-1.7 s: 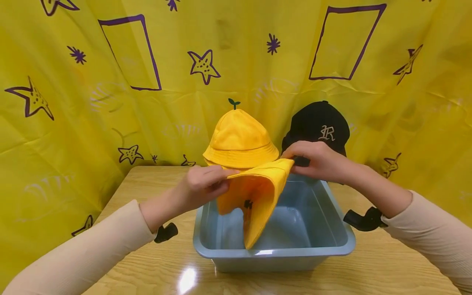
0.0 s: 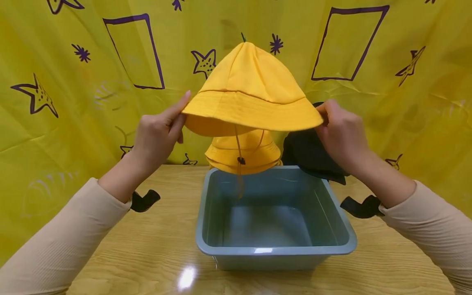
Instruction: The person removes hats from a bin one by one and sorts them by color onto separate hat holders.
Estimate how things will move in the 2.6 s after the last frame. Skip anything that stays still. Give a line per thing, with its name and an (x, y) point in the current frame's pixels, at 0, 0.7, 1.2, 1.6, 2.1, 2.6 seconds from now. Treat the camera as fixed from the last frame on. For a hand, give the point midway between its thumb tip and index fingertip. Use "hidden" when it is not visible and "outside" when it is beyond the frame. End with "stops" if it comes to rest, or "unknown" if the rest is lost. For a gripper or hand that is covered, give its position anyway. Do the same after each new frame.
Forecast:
yellow bucket hat with sprout: (249, 92) (236, 51) (240, 73) (241, 103) (241, 127) (241, 139)
left hand: (193, 104) (184, 67) (202, 91) (210, 119) (209, 143) (212, 157)
right hand: (321, 114) (304, 67) (293, 83) (289, 111) (288, 136) (284, 148)

